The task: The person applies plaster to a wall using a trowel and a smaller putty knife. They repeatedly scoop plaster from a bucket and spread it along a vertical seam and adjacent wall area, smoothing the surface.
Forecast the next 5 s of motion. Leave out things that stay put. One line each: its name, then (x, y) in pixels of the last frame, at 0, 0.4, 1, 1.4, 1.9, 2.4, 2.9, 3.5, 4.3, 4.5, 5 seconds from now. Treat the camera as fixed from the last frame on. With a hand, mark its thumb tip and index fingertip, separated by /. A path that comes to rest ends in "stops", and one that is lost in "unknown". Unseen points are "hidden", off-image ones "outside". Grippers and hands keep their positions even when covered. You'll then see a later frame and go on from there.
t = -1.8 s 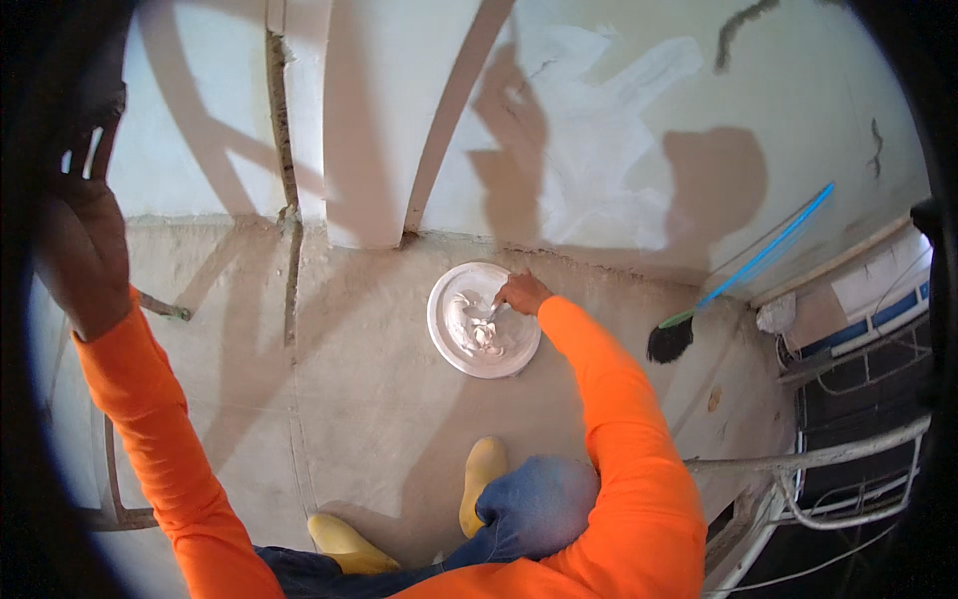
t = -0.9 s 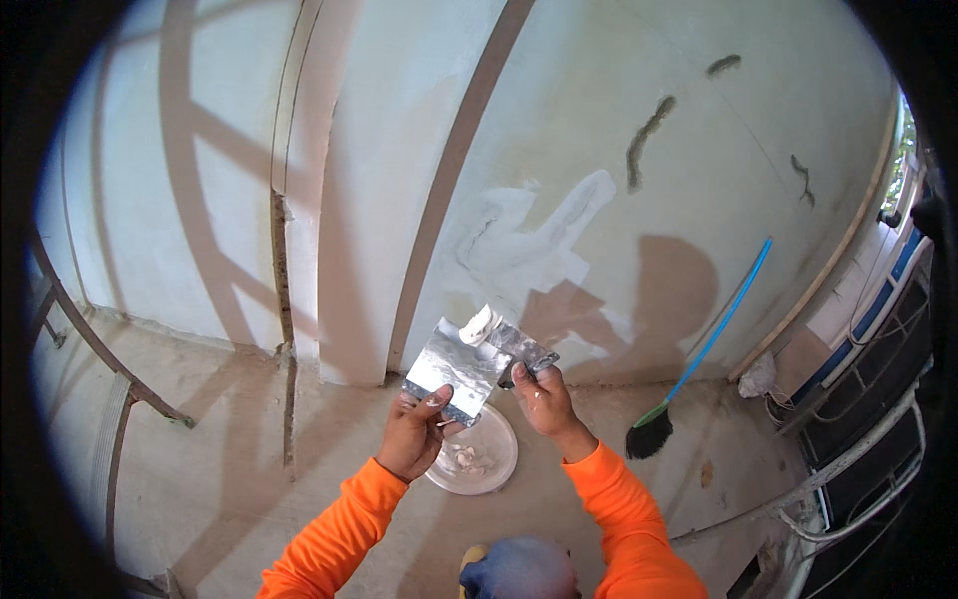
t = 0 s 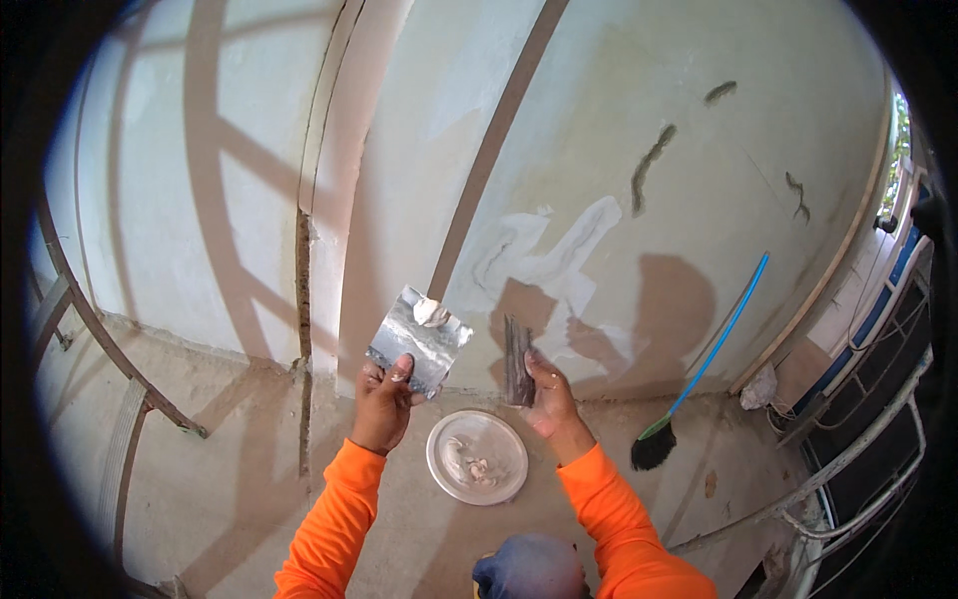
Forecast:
metal scraper blade with plaster lump: (419, 341) (435, 345) (270, 275) (214, 276) (229, 279) (215, 278) stops
metal putty knife with black grip: (516, 361) (489, 356) outside outside (509, 75) (535, 8) outside (486, 115) (501, 29) (520, 30) (480, 44)
left hand: (404, 360)/(407, 347) (417, 376)/(422, 348) (285, 304)/(271, 287) (234, 296)/(224, 284) (259, 306)/(246, 291) (234, 300)/(237, 293) (242, 304)/(227, 290) (245, 311)/(230, 292) (235, 303)/(214, 297) (237, 306)/(216, 298) (240, 307)/(223, 295)
right hand: (524, 361)/(512, 351) (504, 351)/(498, 335) (563, 3)/outside (569, 5)/outside (534, 97)/(497, 64) (564, 39)/outside (560, 12)/outside (495, 140)/(481, 98) (520, 49)/(491, 13) (546, 47)/(526, 11) (507, 68)/(484, 30)

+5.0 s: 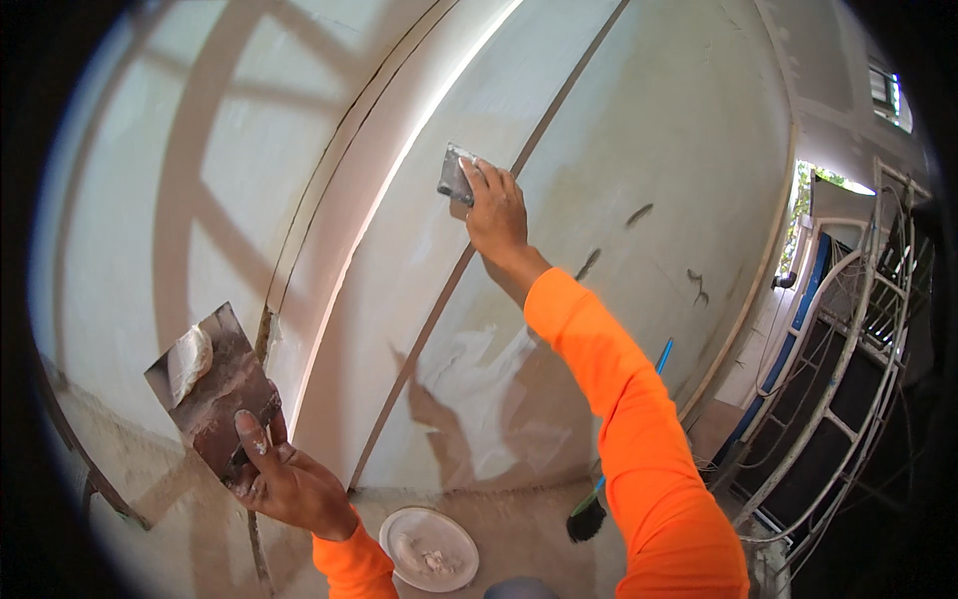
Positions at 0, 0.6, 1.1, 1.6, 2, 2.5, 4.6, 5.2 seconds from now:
metal scraper blade with plaster lump: (214, 394) (216, 394) (209, 389) (205, 389) (193, 399) (126, 423) (159, 509) (148, 512)
metal putty knife with black grip: (461, 175) (392, 330) (455, 143) (389, 321) (480, 164) (397, 364) (418, 316) (358, 411)
left hand: (249, 424)/(219, 405) (248, 427)/(217, 407) (240, 422)/(210, 407) (239, 425)/(222, 406) (225, 430)/(213, 410) (163, 452)/(140, 436) (178, 524)/(165, 514) (169, 528)/(157, 519)
right hand: (479, 202)/(468, 162) (402, 341)/(384, 310) (467, 169)/(466, 132) (408, 316)/(385, 286) (485, 190)/(487, 154) (400, 381)/(386, 351) (417, 369)/(404, 339) (364, 424)/(349, 395)

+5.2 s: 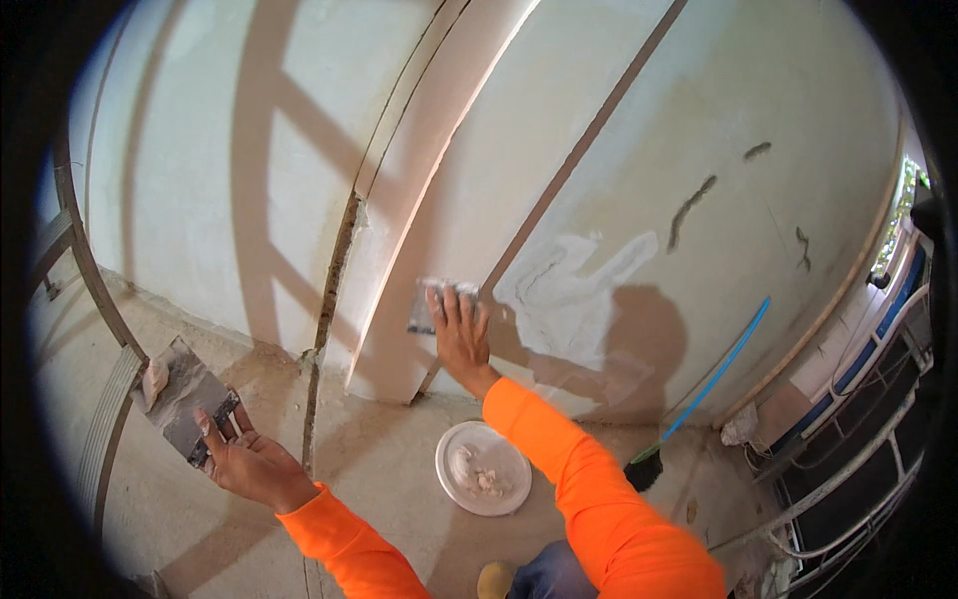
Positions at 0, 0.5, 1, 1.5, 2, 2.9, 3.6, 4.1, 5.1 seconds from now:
metal scraper blade with plaster lump: (186, 400) (205, 393) (198, 396) (190, 401) (203, 399) (193, 400) (184, 403) (200, 396) (183, 400)
metal putty knife with black grip: (442, 307) (470, 204) (505, 163) (422, 282) (530, 97) (508, 178) (417, 327) (591, 87) (421, 349)
left hand: (203, 416)/(195, 407) (218, 414)/(208, 402) (224, 415)/(207, 407) (207, 420)/(195, 410) (218, 415)/(209, 405) (207, 416)/(196, 408) (202, 421)/(192, 411) (216, 416)/(206, 404) (199, 419)/(183, 410)
right hand: (446, 321)/(434, 289) (480, 226)/(471, 187) (506, 198)/(525, 153) (430, 300)/(418, 267) (539, 139)/(542, 94) (520, 211)/(516, 170) (422, 341)/(406, 314) (587, 129)/(596, 85) (426, 359)/(418, 333)

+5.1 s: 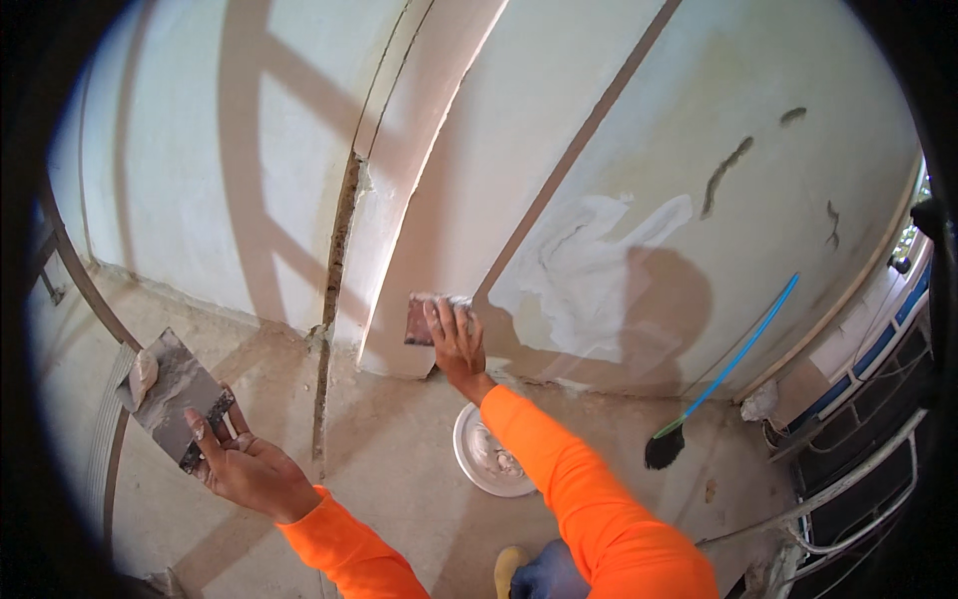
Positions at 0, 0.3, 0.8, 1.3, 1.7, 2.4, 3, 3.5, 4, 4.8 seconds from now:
metal scraper blade with plaster lump: (175, 397) (265, 357) (495, 349) (314, 265) (396, 337) (321, 342) (326, 345) (329, 351) (332, 353) (322, 358)
metal putty knife with black grip: (436, 320) (452, 354) (550, 326) (546, 251) (497, 325) (600, 122) (581, 126) (570, 156) (489, 256) (556, 139)
left hand: (191, 417)/(177, 407) (268, 383)/(258, 363) (480, 360)/(476, 338) (323, 306)/(311, 277) (380, 367)/(381, 334) (322, 368)/(308, 329) (328, 369)/(312, 335) (328, 382)/(311, 339) (325, 387)/(309, 346) (320, 398)/(299, 356)
right hand: (442, 331)/(432, 304) (452, 366)/(445, 346) (549, 341)/(540, 323) (542, 274)/(528, 277) (522, 329)/(497, 320) (600, 159)/(601, 112) (585, 152)/(578, 104) (565, 198)/(559, 148) (495, 263)/(484, 219) (568, 169)/(550, 119)

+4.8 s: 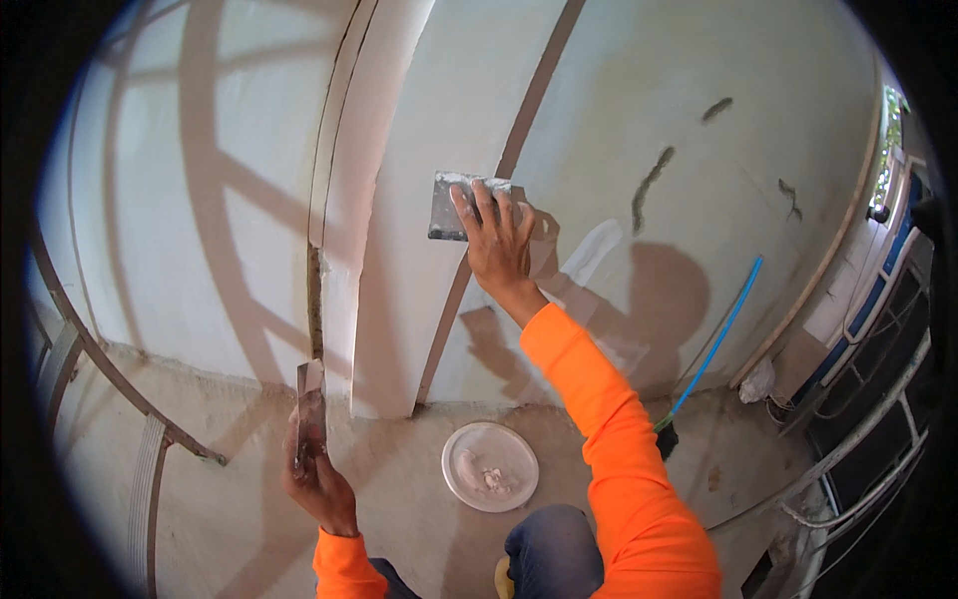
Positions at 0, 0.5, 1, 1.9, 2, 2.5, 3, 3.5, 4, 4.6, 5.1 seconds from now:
metal putty knife with black grip: (469, 207) (428, 330) (520, 66) (491, 137) (484, 163) (498, 108) (494, 104) (490, 86) (508, 82) (495, 56) (452, 239)
left hand: (312, 440)/(294, 412) (311, 443)/(291, 417) (319, 430)/(305, 406) (314, 434)/(299, 409) (313, 435)/(298, 411) (316, 434)/(303, 409) (319, 426)/(308, 404) (321, 425)/(309, 402) (321, 426)/(311, 403) (318, 432)/(304, 406) (318, 443)/(301, 416)
right hand: (484, 228)/(459, 192) (435, 338)/(415, 310) (533, 98)/(516, 54) (503, 157)/(484, 118) (495, 183)/(474, 146) (508, 146)/(498, 104) (513, 122)/(490, 81) (516, 103)/(485, 67) (520, 107)/(502, 67) (501, 81)/(488, 40) (470, 256)/(439, 225)

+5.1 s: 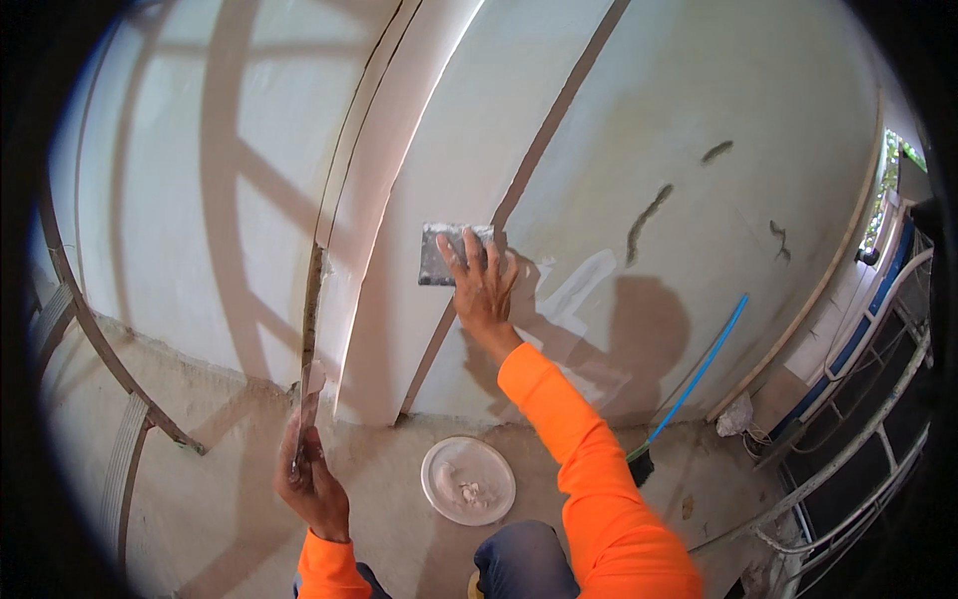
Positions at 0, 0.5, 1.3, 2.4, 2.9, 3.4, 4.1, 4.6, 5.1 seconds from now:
metal scraper blade with plaster lump: (307, 418) (295, 420) (322, 421) (325, 412) (324, 411) (391, 437) (306, 404) (294, 408) (285, 413)
metal putty knife with black grip: (455, 255) (396, 393) (460, 353) (529, 174) (614, 50) (414, 380) (397, 148) (403, 191) (371, 300)
left hand: (310, 440)/(296, 412) (300, 450)/(281, 424) (316, 446)/(313, 430) (321, 435)/(311, 415) (319, 433)/(311, 413) (362, 444)/(375, 429) (298, 426)/(300, 406) (285, 429)/(289, 410) (274, 435)/(276, 418)
right hand: (470, 272)/(445, 239) (404, 404)/(387, 377) (453, 366)/(447, 362) (522, 186)/(516, 189) (607, 65)/(607, 72) (430, 371)/(398, 349) (418, 113)/(403, 127) (424, 159)/(404, 167) (380, 278)/(376, 283)

